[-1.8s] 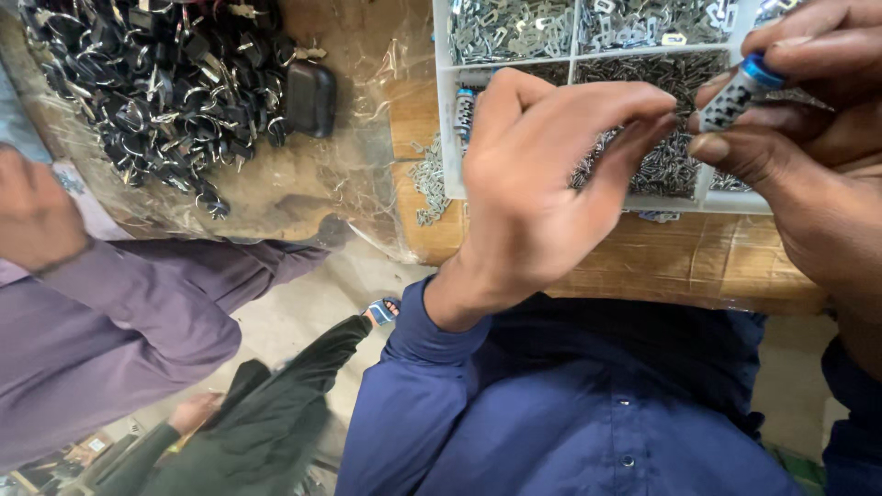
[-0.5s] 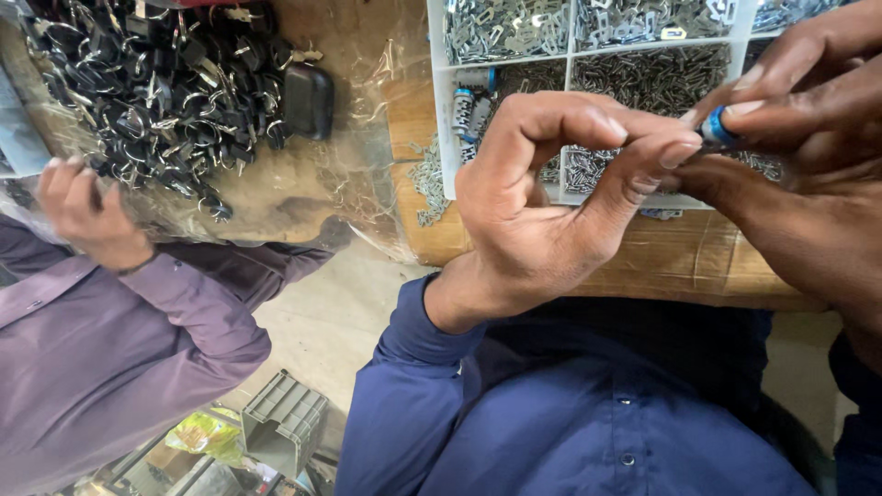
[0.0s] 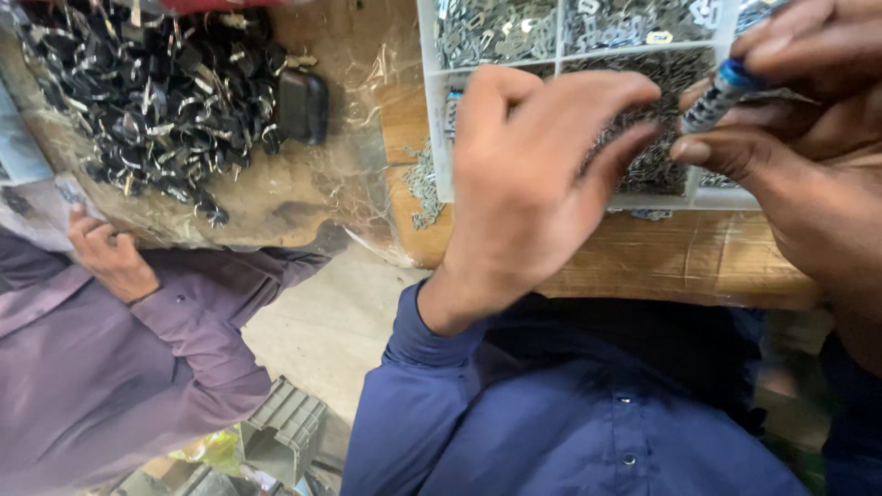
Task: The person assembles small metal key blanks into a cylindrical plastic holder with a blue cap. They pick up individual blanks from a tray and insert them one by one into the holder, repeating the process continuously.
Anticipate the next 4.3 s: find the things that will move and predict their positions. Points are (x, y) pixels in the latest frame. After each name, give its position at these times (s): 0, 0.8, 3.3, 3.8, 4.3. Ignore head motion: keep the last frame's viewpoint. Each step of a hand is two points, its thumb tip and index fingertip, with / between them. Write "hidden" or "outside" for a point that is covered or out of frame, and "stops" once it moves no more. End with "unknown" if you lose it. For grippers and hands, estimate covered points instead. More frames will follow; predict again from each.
slotted metal cylinder with blue cap: (717, 96) (692, 121) (779, 350) (754, 361) (754, 344)
left hand: (640, 151)/(633, 110) (662, 136)/(634, 121) unknown
right hand: (692, 137)/(752, 75) (680, 148)/(728, 99) (762, 375)/(802, 360) (736, 376)/(773, 363) (741, 364)/(783, 350)

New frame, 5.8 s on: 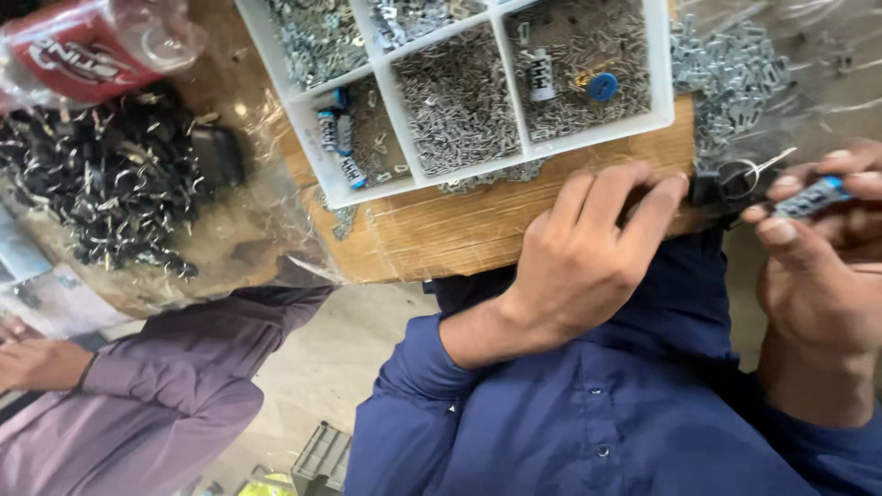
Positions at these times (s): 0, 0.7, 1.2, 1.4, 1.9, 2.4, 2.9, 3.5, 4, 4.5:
slotted metal cylinder with blue cap: (809, 200) (823, 242) (635, 297) (575, 302) (536, 307) (543, 300) (600, 290) (610, 291) (576, 288) (560, 297)
left hand: (652, 209)/(674, 175) (591, 254)/(626, 209) (492, 283)/(511, 247) (424, 278)/(408, 245) (419, 261)/(374, 219) (436, 288)/(431, 282) (559, 307)/(569, 294) (506, 241)/(483, 198) (464, 279)/(461, 266) (530, 295)/(521, 295)
right hand: (769, 231)/(841, 205) (784, 270)/(850, 242) (632, 313)/(645, 271) (574, 315)/(571, 275) (538, 321)/(532, 288) (547, 320)/(543, 278) (596, 313)/(601, 269) (603, 304)/(611, 261) (576, 307)/(577, 264) (560, 310)/(562, 266)

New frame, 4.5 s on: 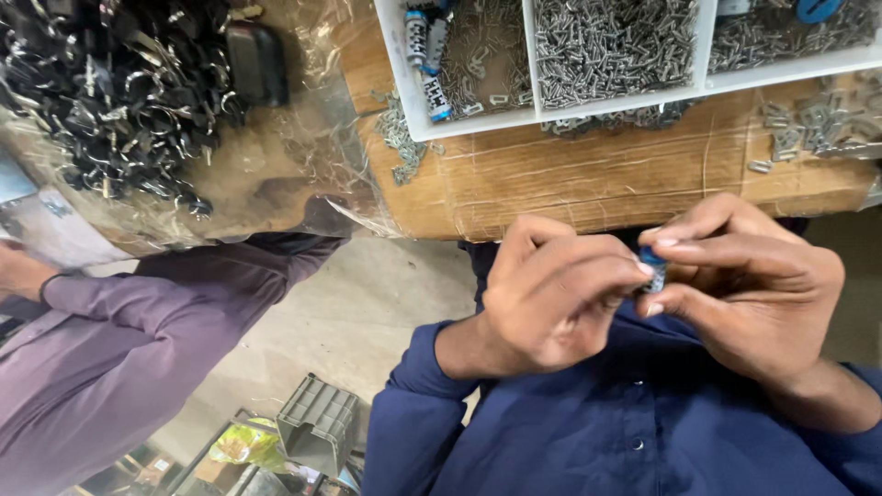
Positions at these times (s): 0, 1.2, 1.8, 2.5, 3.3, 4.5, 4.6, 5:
slotted metal cylinder with blue cap: (652, 271) (708, 288) (669, 272) (678, 300) (707, 267) (635, 272) (635, 259) (644, 262)
left hand: (633, 266)/(636, 265) (624, 199)/(618, 134) (519, 237)/(537, 219) (665, 296)/(715, 280) (680, 282)/(686, 270) (503, 227)/(489, 188) (504, 230)/(508, 214) (591, 293)/(630, 279)
right hand: (647, 286)/(661, 236) (694, 306)/(710, 265) (672, 290)/(681, 245) (685, 312)/(693, 264) (694, 286)/(717, 235) (630, 290)/(627, 245) (631, 285)/(633, 238) (640, 285)/(642, 239)

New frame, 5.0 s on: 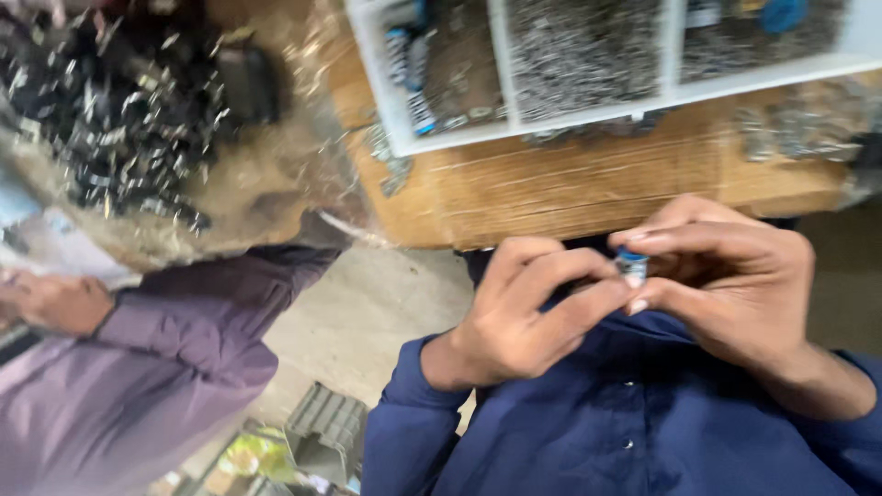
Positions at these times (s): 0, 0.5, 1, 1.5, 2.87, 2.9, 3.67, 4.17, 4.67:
slotted metal cylinder with blue cap: (633, 267) (693, 286) (663, 269) (664, 259) (606, 184) (604, 183) (710, 210) (687, 230) (673, 244)
left hand: (581, 299)/(615, 286) (601, 215)/(598, 171) (541, 252)/(553, 231) (552, 241)/(550, 238) (518, 251)/(514, 240) (518, 250)/(514, 240) (556, 90)/(577, 21) (568, 39)/(561, 20) (645, 240)/(634, 231)
right hand: (630, 291)/(630, 245) (683, 307)/(691, 264) (663, 293)/(669, 241) (657, 283)/(669, 235) (652, 183)/(613, 176) (650, 183)/(609, 176) (718, 232)/(736, 197) (682, 256)/(707, 204) (666, 260)/(703, 226)

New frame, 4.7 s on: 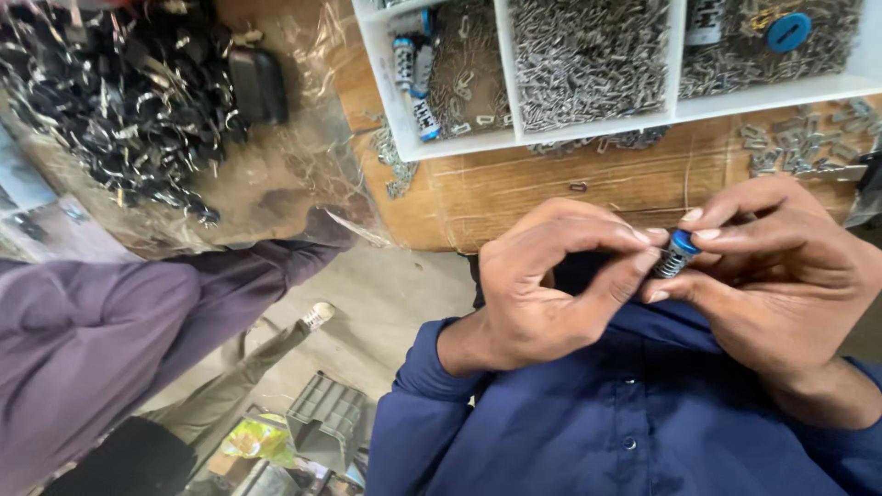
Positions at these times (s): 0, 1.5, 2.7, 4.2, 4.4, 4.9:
slotted metal cylinder with blue cap: (675, 255) (621, 307) (667, 283) (818, 300) outside (643, 289)
black-headed keys on a ring: (872, 172) (872, 172) (872, 172) (872, 172) (872, 172) (546, 302)
left hand: (646, 251)/(635, 242) (599, 322)/(581, 308) (648, 285)/(659, 279) (768, 284)/(791, 246) (866, 169)/outside (603, 306)/(593, 293)
right hand: (668, 270)/(707, 239) (628, 326)/(636, 301) (662, 308)/(679, 263) (831, 309)/(834, 289) outside (644, 294)/(637, 276)

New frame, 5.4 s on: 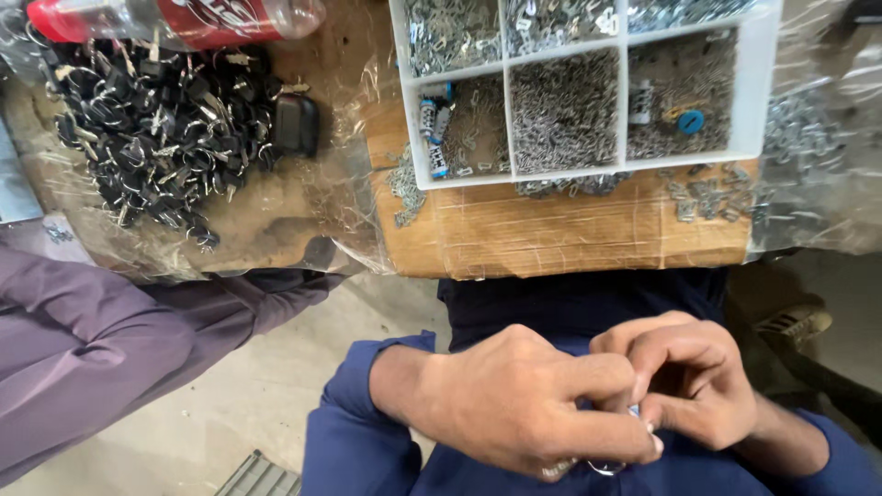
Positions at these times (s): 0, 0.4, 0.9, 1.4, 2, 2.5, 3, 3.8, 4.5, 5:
slotted metal cylinder with blue cap: (427, 116) (466, 118) (520, 120) (582, 124) (620, 86) (621, 78) (614, 108) (612, 105) (620, 91) (618, 101)
left hand: (590, 441)/(635, 450) (476, 144)/(433, 90) (461, 125)/(456, 99) (564, 128)/(548, 113) (573, 108)/(566, 89) (579, 111)/(567, 102) (595, 106)/(585, 94) (584, 120)/(574, 105) (583, 97)/(571, 77) (582, 98)/(567, 79)
right hand: (636, 419)/(644, 403) (702, 335)/(707, 251) (579, 78)/(584, 54) (582, 127)/(568, 100) (616, 108)/(625, 51) (619, 109)/(642, 54) (606, 131)/(636, 101) (602, 126)/(637, 97) (614, 118)/(646, 67) (608, 123)/(653, 76)

